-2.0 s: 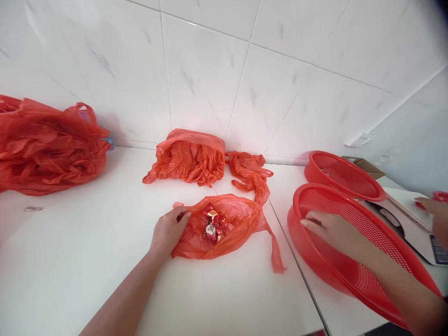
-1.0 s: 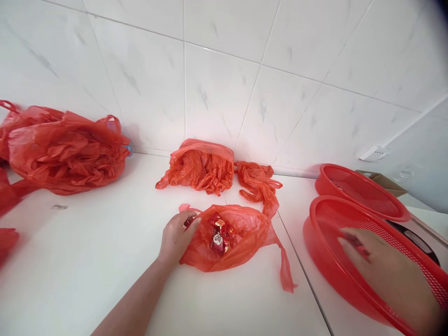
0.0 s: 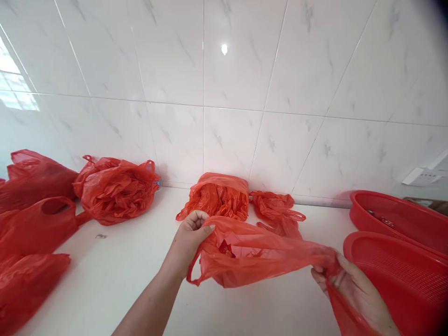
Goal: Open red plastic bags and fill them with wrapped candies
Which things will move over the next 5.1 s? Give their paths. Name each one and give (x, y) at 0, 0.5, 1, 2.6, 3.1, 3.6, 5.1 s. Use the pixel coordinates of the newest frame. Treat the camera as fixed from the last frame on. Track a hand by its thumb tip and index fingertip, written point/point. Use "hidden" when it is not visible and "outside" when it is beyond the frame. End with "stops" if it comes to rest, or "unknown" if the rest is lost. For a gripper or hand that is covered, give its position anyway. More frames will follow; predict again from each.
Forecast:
red plastic bag with candies: (249, 254) (236, 268) (246, 255) (252, 282) (256, 285) (254, 280) (252, 285)
left hand: (213, 223)/(207, 222) (174, 284)/(174, 262) (210, 234)/(212, 230) (221, 201)/(228, 182) (241, 251)/(251, 250) (230, 245)/(231, 236) (243, 263)/(248, 259)
right hand: (337, 253)/(325, 254) (288, 299)/(282, 262) (285, 238)/(277, 230) (249, 253)/(255, 257) (247, 256)/(247, 257) (254, 239)/(241, 239) (251, 245)/(250, 252)

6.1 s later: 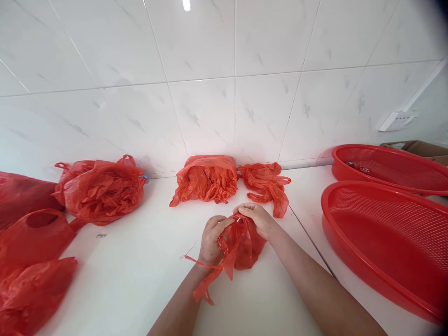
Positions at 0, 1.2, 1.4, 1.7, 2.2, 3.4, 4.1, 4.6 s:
red plastic bag with candies: (242, 244) (243, 242) (204, 243) (114, 269) (65, 290) (61, 296) stops
empty red plastic bag: hidden hidden hidden (267, 188) (262, 184) (227, 230) (221, 248) (232, 231)
left hand: (230, 231)/(235, 221) (229, 248)/(236, 241) (190, 251)/(193, 245) (99, 288)/(96, 280) (92, 299)/(63, 277) (217, 227)/(216, 223) (209, 234)/(208, 239) (208, 244)/(208, 238)
right hand: (240, 210)/(235, 213) (247, 209)/(246, 211) (247, 211)/(247, 212) (246, 214)/(246, 213) (265, 201)/(266, 192) (250, 230)/(247, 228) (232, 245)/(231, 234) (258, 211)/(258, 213)

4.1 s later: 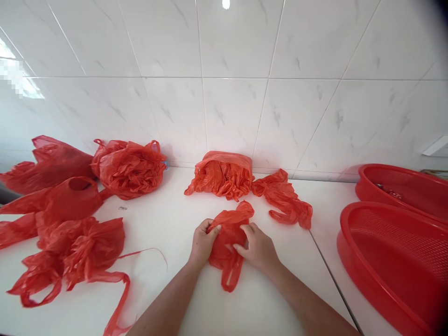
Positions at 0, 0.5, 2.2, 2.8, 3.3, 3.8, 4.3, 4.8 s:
empty red plastic bag: (230, 241) (242, 228) (243, 255) (246, 253) (238, 248) stops
left hand: (221, 225)/(218, 230) (217, 235)/(218, 229) (245, 256)/(246, 261) (218, 258)/(229, 248) (220, 257)/(225, 253) unknown
right hand: (241, 241)/(241, 231) (272, 214)/(271, 216) (253, 257)/(257, 258) (251, 253)/(242, 235) (253, 263)/(244, 227) (252, 264)/(246, 227) (257, 261)/(249, 227) (238, 257)/(235, 232)

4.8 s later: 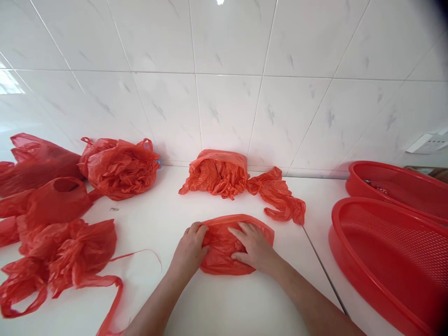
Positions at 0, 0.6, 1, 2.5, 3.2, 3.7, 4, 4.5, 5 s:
left hand: (207, 245)/(209, 235) (202, 233)/(203, 227) (207, 239)/(218, 224) (202, 219)/(203, 209) (199, 216)/(199, 217) stops
right hand: (233, 255)/(230, 230) (235, 264)/(231, 231) (244, 262)/(233, 231) (234, 244)/(227, 232) (219, 259)/(216, 240) (239, 246)/(235, 251) (240, 249)/(234, 250) (282, 259)/(273, 256) (292, 251)/(288, 239)

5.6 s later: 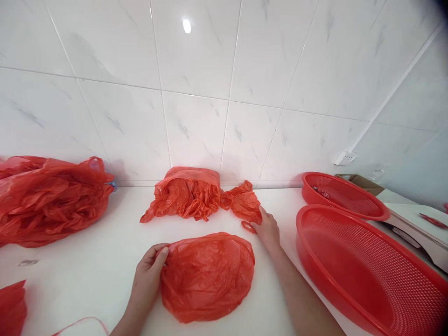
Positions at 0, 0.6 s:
crumpled red plastic bag: (249, 207) (262, 189)
right hand: (255, 221)/(260, 210) (262, 195)/(266, 194)

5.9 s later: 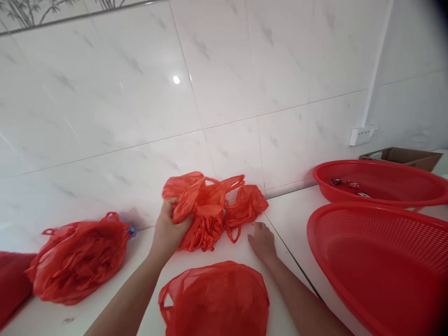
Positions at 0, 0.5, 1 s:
crumpled red plastic bag: (203, 198) (238, 208) (237, 209)
left hand: (190, 213)/(181, 202) (242, 202)/(240, 202) (240, 209)/(236, 206)
right hand: (252, 235)/(252, 224) (253, 234)/(252, 223) (249, 228)/(249, 216)

